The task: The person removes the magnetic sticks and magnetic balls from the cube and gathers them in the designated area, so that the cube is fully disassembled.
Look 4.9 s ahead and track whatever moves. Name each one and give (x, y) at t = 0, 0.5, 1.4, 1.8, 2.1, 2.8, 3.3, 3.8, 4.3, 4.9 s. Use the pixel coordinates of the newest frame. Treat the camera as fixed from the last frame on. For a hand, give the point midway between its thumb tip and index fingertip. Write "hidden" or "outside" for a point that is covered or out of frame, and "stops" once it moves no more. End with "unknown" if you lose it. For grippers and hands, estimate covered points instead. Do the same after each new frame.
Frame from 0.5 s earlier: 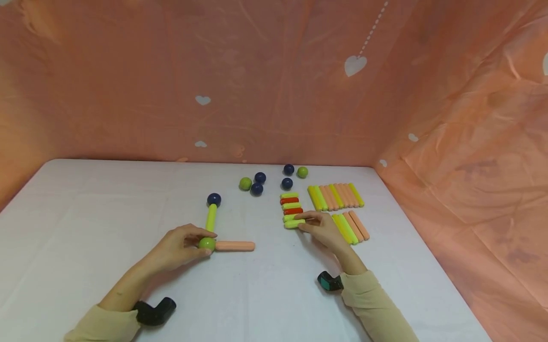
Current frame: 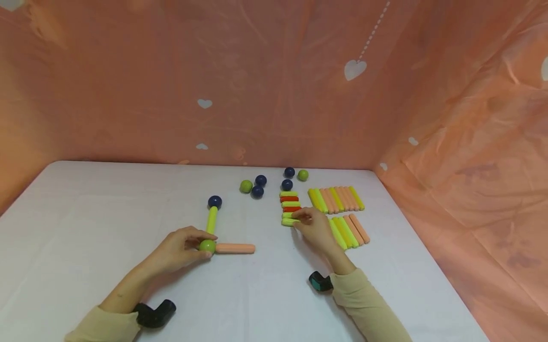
long peach magnetic stick: (235, 248) (235, 248) (235, 245) (253, 245) (274, 242) (317, 230) (346, 221) (360, 218) (362, 226) (361, 224)
green magnetic ball: (207, 247) (208, 247) (207, 248) (207, 247) (208, 249) (204, 251) (212, 251) (229, 246) (242, 232) (248, 227)
long yellow-green magnetic stick: (211, 222) (211, 222) (211, 222) (208, 223) (206, 224) (200, 227) (200, 231) (207, 233) (216, 230) (223, 229)
dark blue magnetic ball: (215, 202) (215, 202) (215, 202) (208, 203) (205, 203) (195, 206) (187, 211) (185, 223) (188, 227) (195, 229)
left hand: (211, 249) (212, 248) (210, 247) (211, 249) (209, 251) (200, 233) (197, 230) (193, 228) (197, 229) (205, 230)
right hand: (289, 221) (245, 235) (218, 248) (238, 244) (260, 234) (308, 218) (337, 209) (354, 209) (359, 218) (318, 206)

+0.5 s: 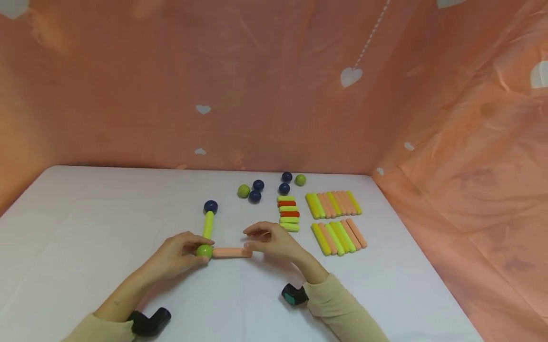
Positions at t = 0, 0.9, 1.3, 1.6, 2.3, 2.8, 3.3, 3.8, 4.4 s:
long peach magnetic stick: (232, 253) (232, 250) (250, 249) (271, 247) (314, 234) (343, 225) (357, 222) (359, 230) (357, 228)
green magnetic ball: (205, 252) (204, 252) (204, 252) (205, 253) (201, 255) (209, 255) (226, 251) (240, 236) (245, 231)
long yellow-green magnetic stick: (208, 227) (208, 227) (205, 227) (204, 228) (197, 232) (198, 235) (205, 238) (214, 234) (220, 233)
dark blue magnetic ball: (211, 207) (211, 207) (206, 207) (203, 207) (193, 210) (185, 215) (182, 227) (185, 232) (192, 233)
left hand: (209, 253) (207, 252) (208, 253) (206, 256) (197, 237) (194, 234) (190, 232) (194, 233) (202, 234)
right hand: (242, 240) (215, 252) (235, 248) (257, 238) (305, 222) (334, 213) (351, 213) (356, 222) (315, 210)

